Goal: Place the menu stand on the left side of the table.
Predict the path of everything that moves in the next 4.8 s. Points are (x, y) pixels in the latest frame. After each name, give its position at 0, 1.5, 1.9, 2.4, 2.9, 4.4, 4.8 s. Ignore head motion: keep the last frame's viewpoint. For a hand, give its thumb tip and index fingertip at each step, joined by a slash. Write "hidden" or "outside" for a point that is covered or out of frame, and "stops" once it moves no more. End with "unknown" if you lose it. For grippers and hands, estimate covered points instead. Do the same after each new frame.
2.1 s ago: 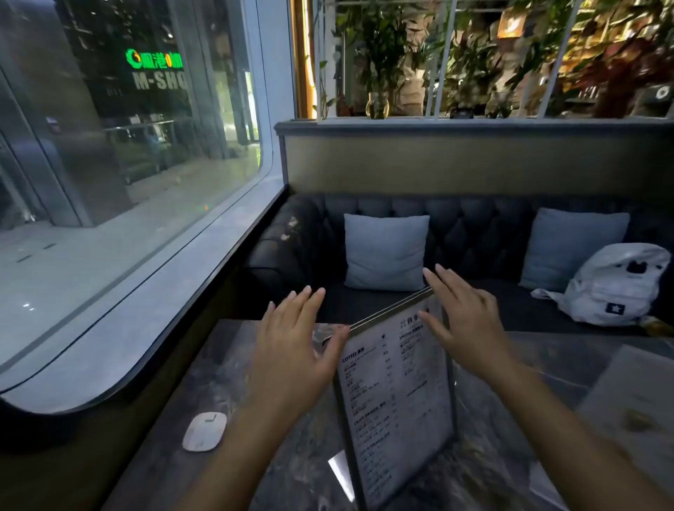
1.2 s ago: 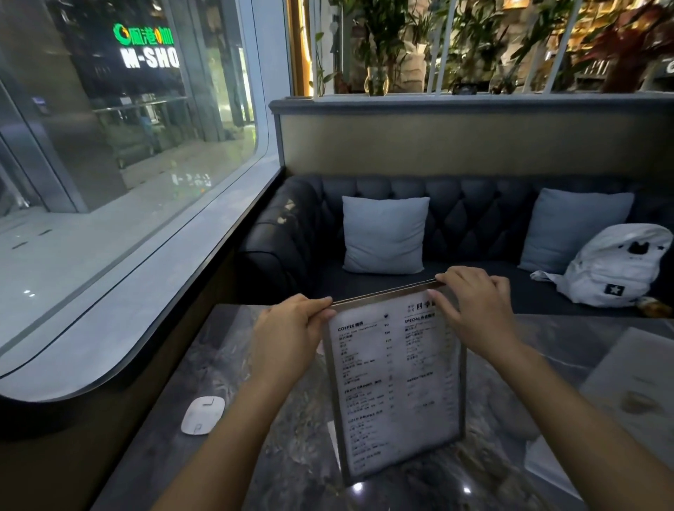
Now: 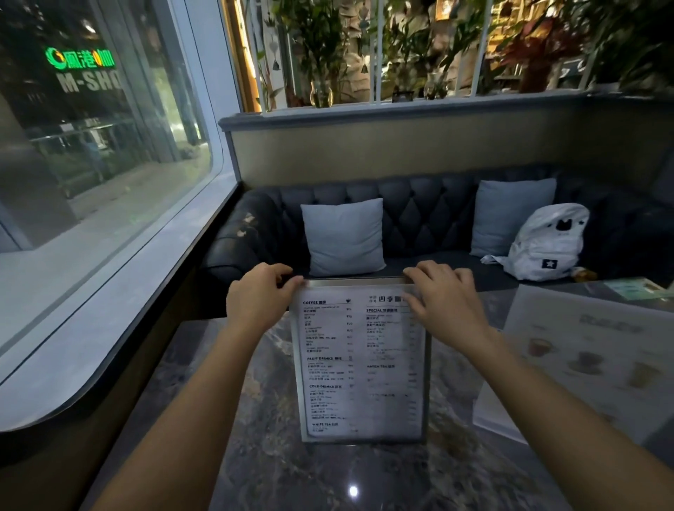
metal-framed text menu stand: (362, 361) (382, 357) (382, 357) (382, 357) (382, 357) (356, 354) (358, 355)
clear acrylic menu stand with drink pictures: (581, 363) (575, 378) (570, 372) (572, 369) (563, 375) stops
left hand: (301, 274)/(292, 269) (517, 287)/(523, 290) (532, 311)/(537, 316) (534, 307)/(538, 310) (481, 289)/(473, 279) (296, 340)/(291, 325) (299, 364)/(302, 357)
right hand: (407, 291)/(408, 270) outside outside outside/(670, 287) (602, 268)/(595, 246) (418, 335)/(423, 317) (424, 362)/(417, 365)

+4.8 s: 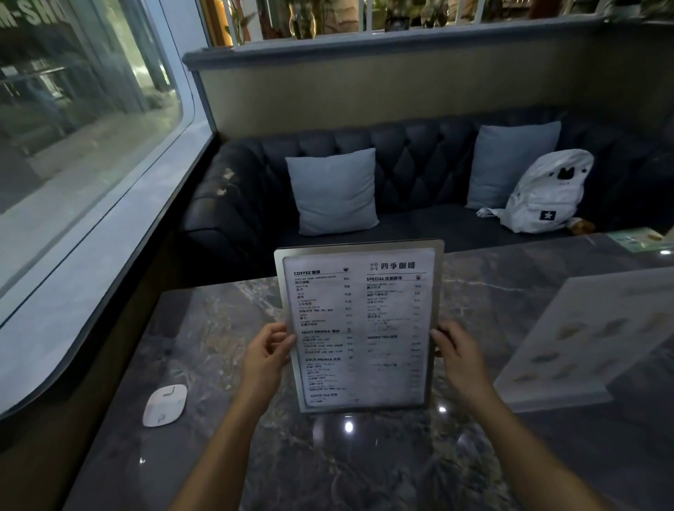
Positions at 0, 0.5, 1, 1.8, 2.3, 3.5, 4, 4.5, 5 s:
metal-framed text menu stand: (360, 329) (334, 336) (147, 439) outside outside outside outside outside outside
left hand: (294, 336)/(297, 329) (266, 361)/(269, 352) outside outside outside outside outside outside outside
right hand: (431, 330)/(424, 334) (406, 322)/(398, 325) (253, 371)/(240, 378) outside outside outside outside outside outside

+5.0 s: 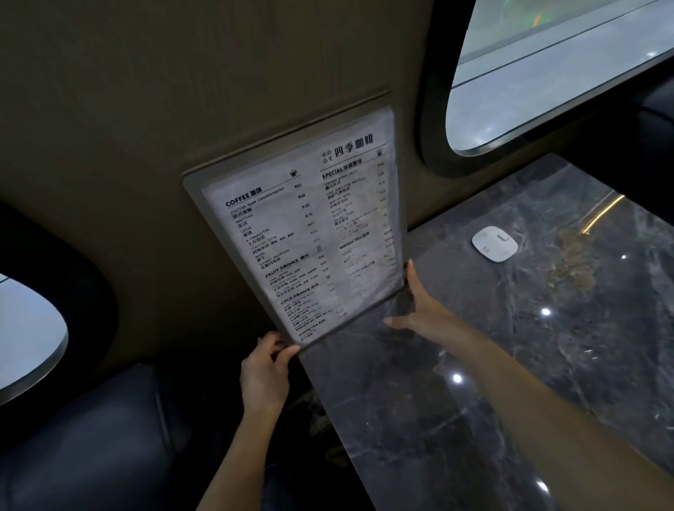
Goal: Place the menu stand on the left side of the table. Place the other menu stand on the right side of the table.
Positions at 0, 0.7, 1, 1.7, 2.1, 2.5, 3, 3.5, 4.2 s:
clear acrylic menu stand with drink pictures: hidden hidden hidden hidden hidden hidden hidden outside (580, 206)
left hand: (295, 345)/(290, 341) (321, 340)/(319, 342) (435, 352)/(416, 334) outside outside outside outside outside (450, 222)/(457, 236)
right hand: (380, 317)/(412, 258) (447, 332)/(463, 292) (550, 394)/(571, 351) outside outside unknown

